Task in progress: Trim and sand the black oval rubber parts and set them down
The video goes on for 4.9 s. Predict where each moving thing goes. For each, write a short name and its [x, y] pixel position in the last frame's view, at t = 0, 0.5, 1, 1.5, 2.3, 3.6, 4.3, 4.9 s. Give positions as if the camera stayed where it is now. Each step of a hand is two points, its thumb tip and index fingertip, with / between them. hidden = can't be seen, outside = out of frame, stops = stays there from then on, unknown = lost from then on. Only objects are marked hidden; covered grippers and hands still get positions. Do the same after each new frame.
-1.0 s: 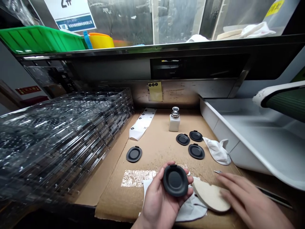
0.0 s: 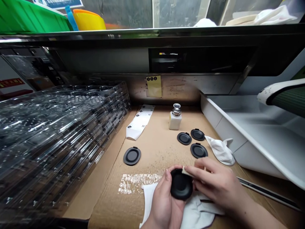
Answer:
beige half-round sanding pad: [195, 176] [194, 178] [195, 179] [202, 193] [182, 194] [200, 185] [182, 190] [179, 179]
right hand: [197, 179]/[187, 173] [199, 182]/[188, 174] [200, 184]/[188, 176] [207, 200]/[194, 191] [183, 186]/[172, 181] [200, 188]/[195, 176] [188, 194]/[181, 183] [185, 189]/[176, 177]

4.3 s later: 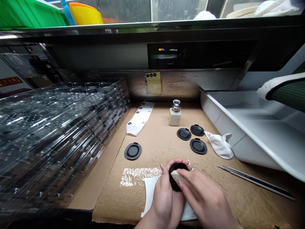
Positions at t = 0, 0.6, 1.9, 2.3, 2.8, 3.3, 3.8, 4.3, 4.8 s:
beige half-round sanding pad: [181, 179] [178, 170] [184, 187] [185, 189] [213, 174] [197, 178] [213, 172] [222, 184] [222, 184]
white wiping cloth: [220, 144] [220, 144] [220, 144] [220, 144] [220, 144] [220, 144] [220, 144] [221, 152] [215, 144]
left hand: [164, 163]/[181, 163] [165, 163]/[182, 162] [169, 164]/[184, 164] [168, 164]/[183, 164] [168, 163]/[182, 162] [171, 163]/[184, 162] [169, 162]/[183, 160] [167, 162]/[181, 160] [166, 162]/[181, 161]
right hand: [187, 184]/[180, 174] [183, 180]/[175, 170] [196, 196]/[184, 185] [196, 196]/[184, 187] [212, 181]/[207, 170] [203, 182]/[192, 173] [214, 175]/[209, 166] [207, 135]/[211, 134] [208, 131]/[213, 133]

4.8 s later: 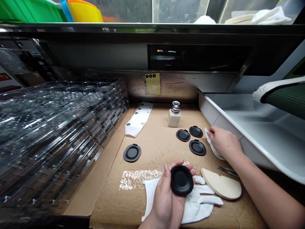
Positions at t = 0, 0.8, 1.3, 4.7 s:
black oval rubber part: [182, 180] [180, 180] [182, 182] [142, 157]
white wiping cloth: [213, 146] [185, 114] [197, 183] hidden
left hand: [167, 164]/[181, 163] [164, 164]/[179, 163] [167, 166]/[180, 162] [207, 168]/[238, 187]
right hand: [207, 133]/[211, 134] [175, 103]/[178, 103] [186, 167]/[188, 170] unknown

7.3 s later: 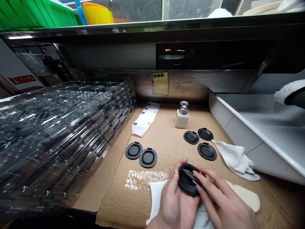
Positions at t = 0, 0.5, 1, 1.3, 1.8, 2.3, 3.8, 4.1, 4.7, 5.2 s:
black oval rubber part: [189, 179] [189, 179] [190, 180] [190, 181] [190, 181] [195, 187] [197, 187] [197, 187] [193, 187] [196, 188]
metal utility knife: [193, 179] [192, 179] [192, 180] [192, 181] [242, 178] [275, 200] stops
beige half-round sanding pad: [242, 196] [242, 196] [242, 196] [242, 196] [242, 196] [240, 195] [228, 195] [230, 203] [206, 193] [225, 193]
left hand: [178, 168]/[184, 161] [177, 169]/[184, 162] [178, 169]/[185, 163] [178, 169]/[185, 163] [174, 165]/[187, 161] [183, 172]/[197, 168] [183, 169]/[196, 170] [183, 169]/[196, 167] [180, 168]/[199, 171] [181, 168]/[198, 171]
right hand: [201, 191]/[194, 173] [202, 191]/[193, 174] [202, 192]/[193, 175] [202, 193]/[192, 176] [243, 188]/[237, 170] [230, 199]/[220, 177] [222, 200]/[208, 188] [233, 213]/[216, 200] [201, 192]/[191, 183] [219, 195]/[211, 181]

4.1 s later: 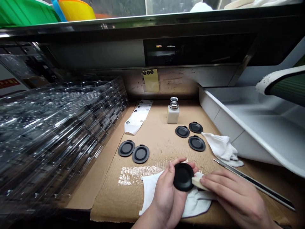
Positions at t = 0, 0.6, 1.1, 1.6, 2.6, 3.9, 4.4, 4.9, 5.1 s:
beige half-round sanding pad: [203, 185] [180, 178] [196, 177] [182, 173] [201, 178] [193, 183] [191, 187] [216, 182] [235, 180]
right hand: [215, 196]/[200, 186] [186, 181]/[177, 173] [202, 182]/[195, 170] [188, 183]/[182, 173] [207, 188]/[195, 177] [198, 191]/[187, 182] [198, 192]/[186, 185] [216, 187]/[209, 176] [229, 181]/[226, 167]

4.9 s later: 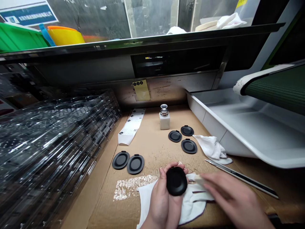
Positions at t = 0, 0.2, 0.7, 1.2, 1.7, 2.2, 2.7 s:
black oval rubber part: [176, 181] [176, 182] [178, 181] [179, 183] [180, 183] [177, 162] hidden
beige half-round sanding pad: [205, 183] [222, 178] [188, 187] [209, 161] [233, 183] [233, 183] hidden
left hand: [162, 167]/[176, 164] [162, 166]/[176, 163] [166, 168]/[179, 164] [166, 168]/[177, 163] [165, 168]/[176, 161] [168, 169]/[177, 173] [176, 175]/[182, 182]
right hand: [207, 188]/[200, 178] [219, 180]/[215, 167] [202, 198]/[187, 186] [213, 167]/[205, 157] [191, 174]/[185, 168] [177, 147]/[178, 151] [147, 154]/[150, 151]

